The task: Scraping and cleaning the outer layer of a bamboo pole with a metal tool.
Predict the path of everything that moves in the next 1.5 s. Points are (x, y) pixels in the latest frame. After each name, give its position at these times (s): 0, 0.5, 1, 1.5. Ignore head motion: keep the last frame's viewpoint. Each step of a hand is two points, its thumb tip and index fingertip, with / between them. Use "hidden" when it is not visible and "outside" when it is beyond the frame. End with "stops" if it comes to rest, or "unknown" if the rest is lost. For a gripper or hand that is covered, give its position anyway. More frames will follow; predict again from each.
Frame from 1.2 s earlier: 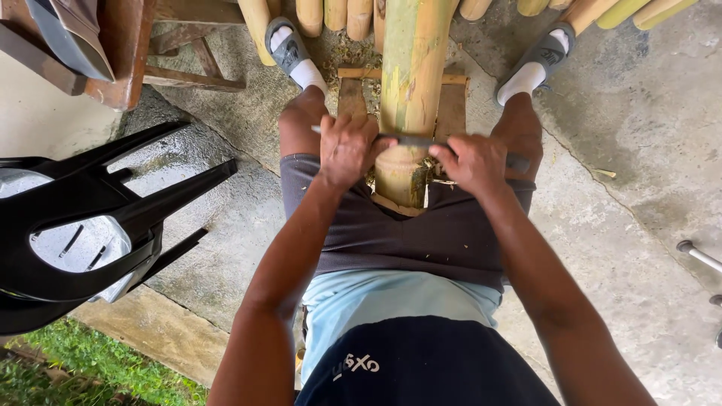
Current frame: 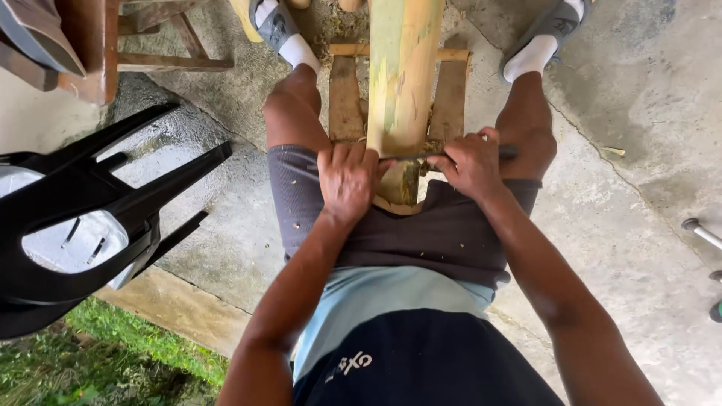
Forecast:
long metal knife with dark handle: (415, 157) (412, 140) outside outside
left hand: (394, 159)/(370, 163) (392, 138)/(367, 143) outside unknown
right hand: (427, 157)/(453, 161) (427, 140)/(452, 146) outside outside

